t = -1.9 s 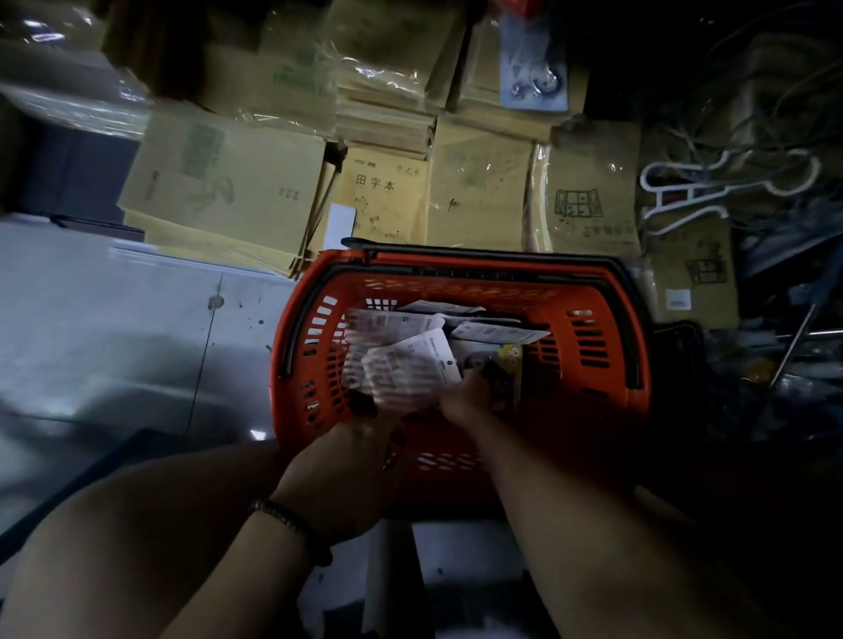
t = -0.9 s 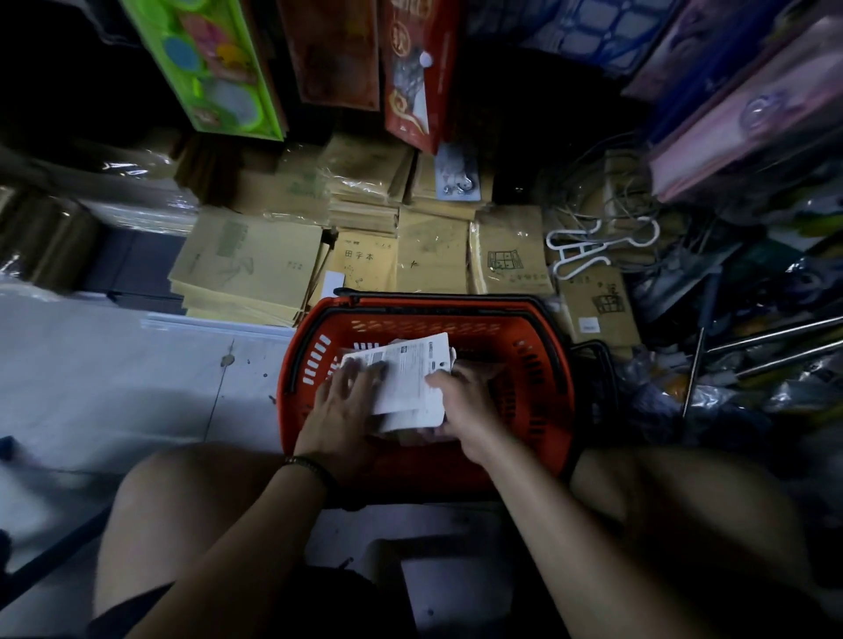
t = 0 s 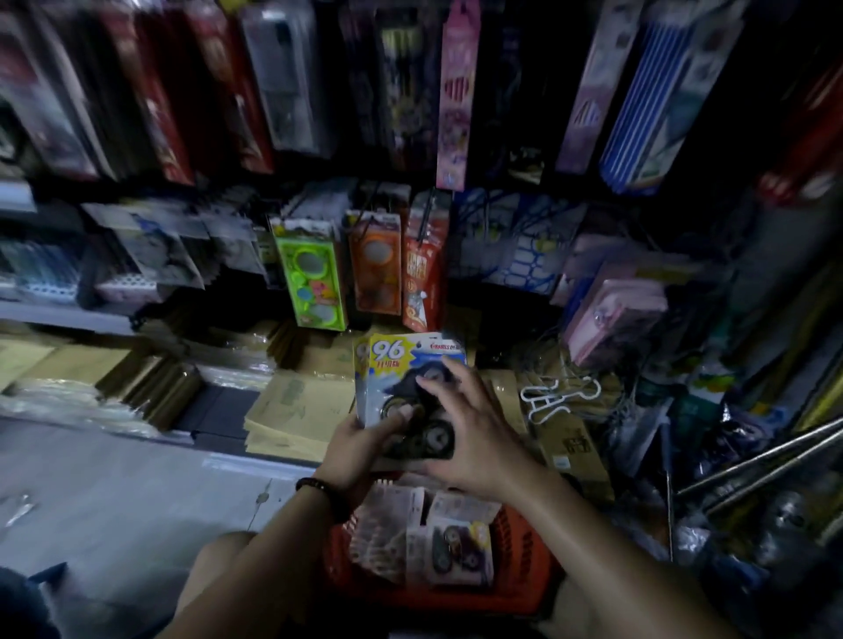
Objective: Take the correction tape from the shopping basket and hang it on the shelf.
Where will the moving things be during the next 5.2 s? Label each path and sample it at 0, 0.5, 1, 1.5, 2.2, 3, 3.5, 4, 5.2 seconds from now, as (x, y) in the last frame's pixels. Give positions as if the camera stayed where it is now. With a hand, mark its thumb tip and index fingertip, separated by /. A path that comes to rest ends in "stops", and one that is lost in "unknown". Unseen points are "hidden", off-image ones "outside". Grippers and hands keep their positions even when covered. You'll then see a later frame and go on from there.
correction tape pack with yellow 96 label: (411, 398) (405, 260) (362, 22) outside outside outside hidden hidden hidden
correction tape pack with yellow 96 label: (364, 393) (334, 251) (230, 35) outside outside outside outside outside outside
left hand: (411, 416)/(410, 406) (384, 259)/(394, 264) (254, 38)/(268, 52) outside outside outside outside outside (349, 292)/(343, 278)
right hand: (406, 462)/(419, 378) (421, 344)/(424, 226) (374, 155)/outside outside outside outside outside outside (411, 238)/(428, 245)

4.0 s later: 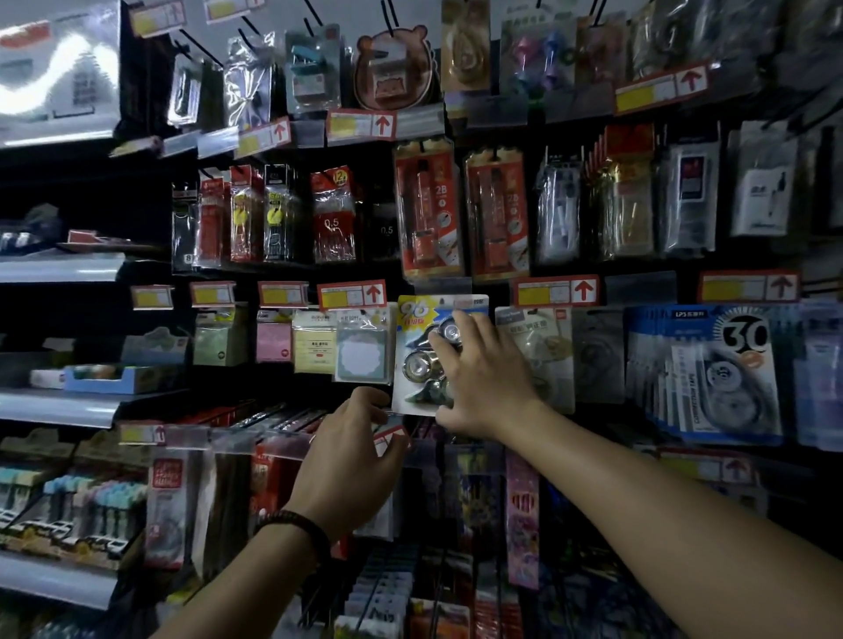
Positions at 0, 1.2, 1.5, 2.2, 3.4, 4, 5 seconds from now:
left hand: (405, 426)/(389, 394) outside outside outside outside outside outside
right hand: (442, 415)/(445, 338) outside outside outside outside outside outside

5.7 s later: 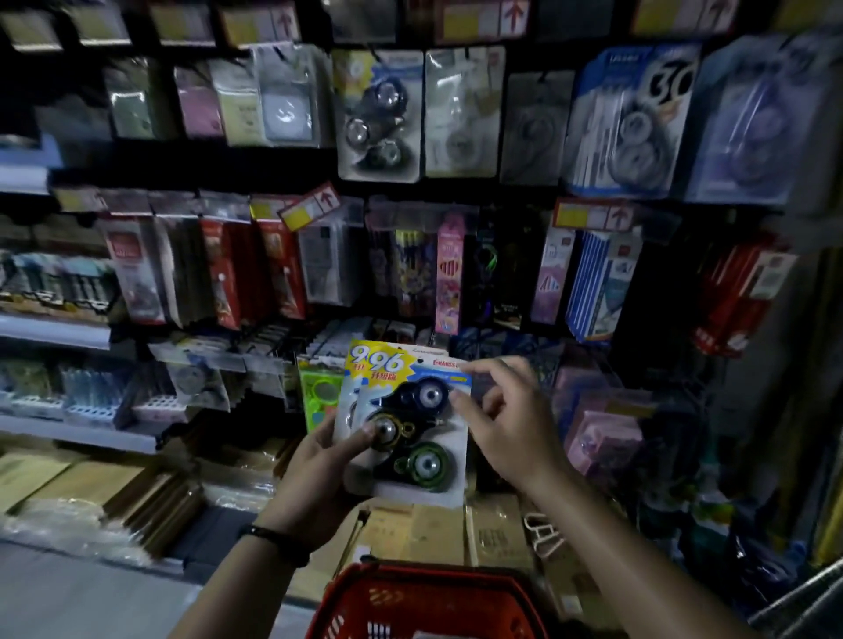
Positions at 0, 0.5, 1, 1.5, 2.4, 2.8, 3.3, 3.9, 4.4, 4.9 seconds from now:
correction tape pack with yellow 96 label: (419, 430) (380, 301) (373, 173) (354, 97) (369, 103) (365, 68) hidden hidden hidden hidden
correction tape pack with yellow 96 label: (358, 408) (322, 287) (254, 205) (241, 155) (280, 152) (322, 150) (363, 117) (366, 112) (375, 117) (375, 117)
left hand: (376, 429)/(381, 407) (355, 315)/(353, 295) (254, 214)/(239, 204) (242, 173)/(233, 164) (280, 170)/(273, 160) (314, 169)/(307, 156) (321, 167)/(306, 141) (334, 192)/(332, 179) (363, 289)/(369, 275) (389, 545)/(392, 535)
right hand: (450, 395)/(461, 372) (395, 370)/(384, 278) (386, 244)/(381, 165) (362, 171)/(359, 88) (388, 151)/(379, 114) (352, 215)/(340, 120) (378, 186)/(372, 104) (376, 166)/(368, 90) (388, 208)/(398, 183) (448, 481)/(458, 477)

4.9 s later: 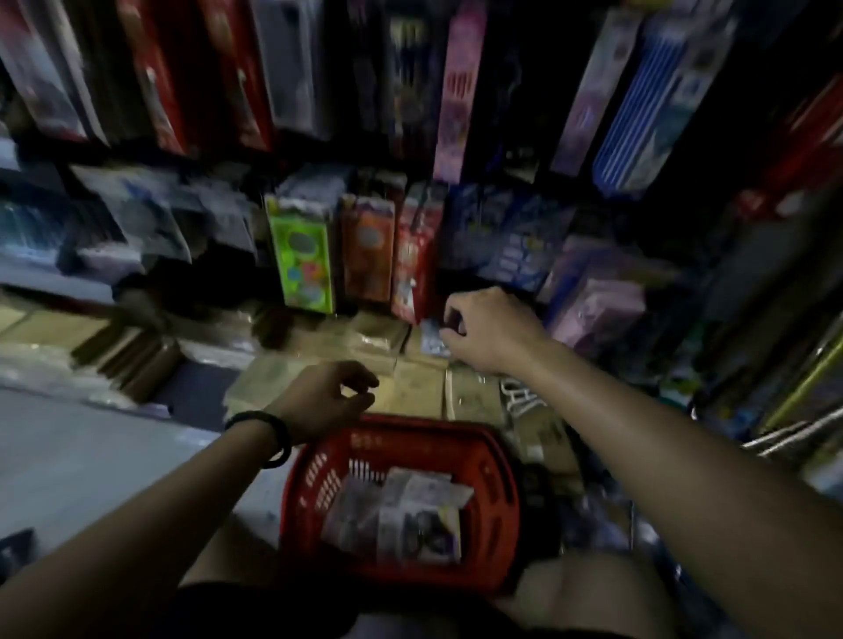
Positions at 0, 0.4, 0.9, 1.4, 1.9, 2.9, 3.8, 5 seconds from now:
correction tape pack with yellow 96 label: hidden hidden hidden (415, 471) (417, 466) (395, 403) (417, 100) outside
correction tape pack with yellow 96 label: hidden hidden hidden hidden hidden (380, 338) (307, 73) outside
left hand: (372, 394)/(375, 386) (367, 480)/(369, 473) (377, 488)/(381, 486) (379, 495)/(385, 484) (379, 488)/(381, 483) (381, 408)/(377, 386) (378, 110)/(353, 86) outside
right hand: (440, 334)/(451, 331) (426, 460)/(429, 461) (419, 492)/(420, 467) (414, 475)/(415, 481) (408, 475)/(412, 477) (433, 428)/(428, 422) (421, 218)/(426, 56) outside

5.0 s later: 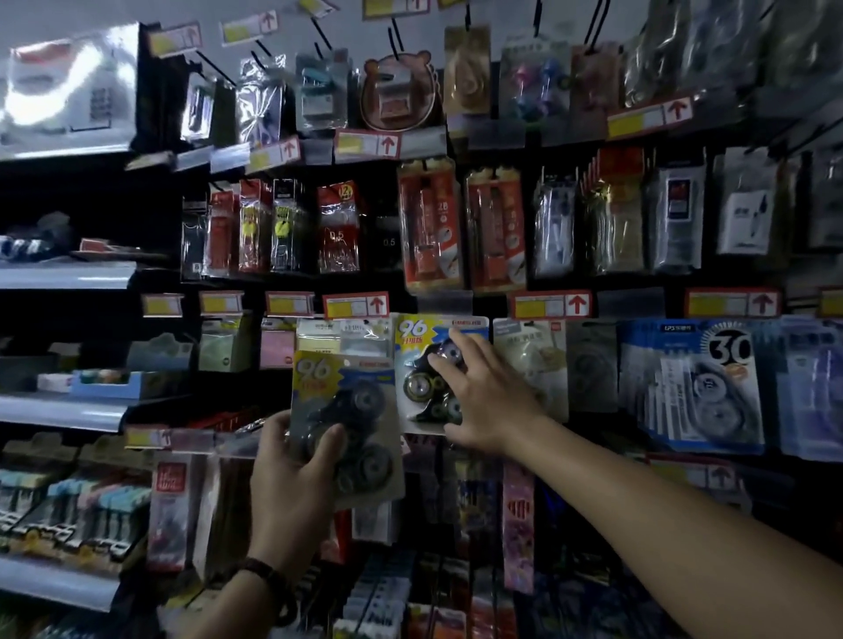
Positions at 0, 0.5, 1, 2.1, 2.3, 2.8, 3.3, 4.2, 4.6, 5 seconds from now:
correction tape pack with yellow 96 label: (441, 374) (446, 370) (447, 346) hidden hidden hidden hidden hidden hidden hidden
correction tape pack with yellow 96 label: (346, 428) (356, 424) (380, 420) (446, 362) (445, 362) (442, 367) (447, 367) hidden hidden hidden
left hand: (338, 424)/(320, 413) (346, 419)/(331, 408) (364, 408)/(352, 400) (407, 429)/(405, 416) (407, 432)/(405, 421) (407, 447)/(406, 438) (403, 464)/(406, 454) outside outside outside
right hand: (442, 427)/(433, 348) (446, 417)/(439, 347) (407, 466)/(406, 379) (458, 426)/(451, 353) (451, 423)/(450, 352) (442, 422)/(450, 356) (458, 416)/(457, 376) outside outside outside

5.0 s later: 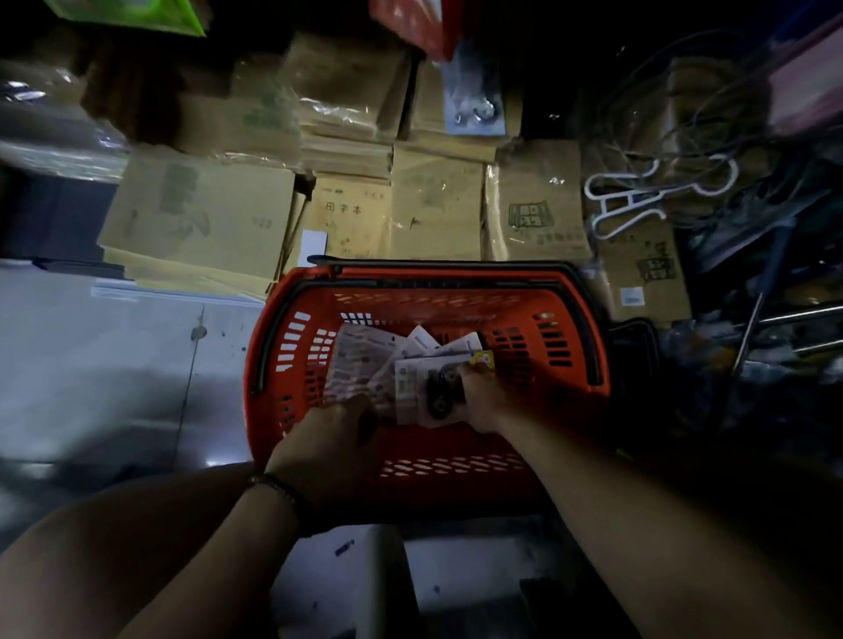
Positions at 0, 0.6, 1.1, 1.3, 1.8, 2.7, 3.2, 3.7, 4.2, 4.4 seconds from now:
correction tape pack with yellow 96 label: hidden hidden (444, 383) (439, 385) (429, 420) (624, 466) hidden hidden hidden hidden
correction tape pack with yellow 96 label: hidden hidden hidden hidden (419, 445) (291, 480) hidden hidden hidden hidden
left hand: (383, 422)/(390, 410) (382, 441)/(371, 425) (373, 436)/(356, 426) (375, 427)/(356, 421) (310, 380)/(405, 406) (467, 567)/(470, 445) unknown
right hand: (442, 415)/(455, 382) (446, 389)/(435, 358) (448, 380)/(461, 381) (462, 369)/(467, 369) (506, 416)/(511, 424) unknown

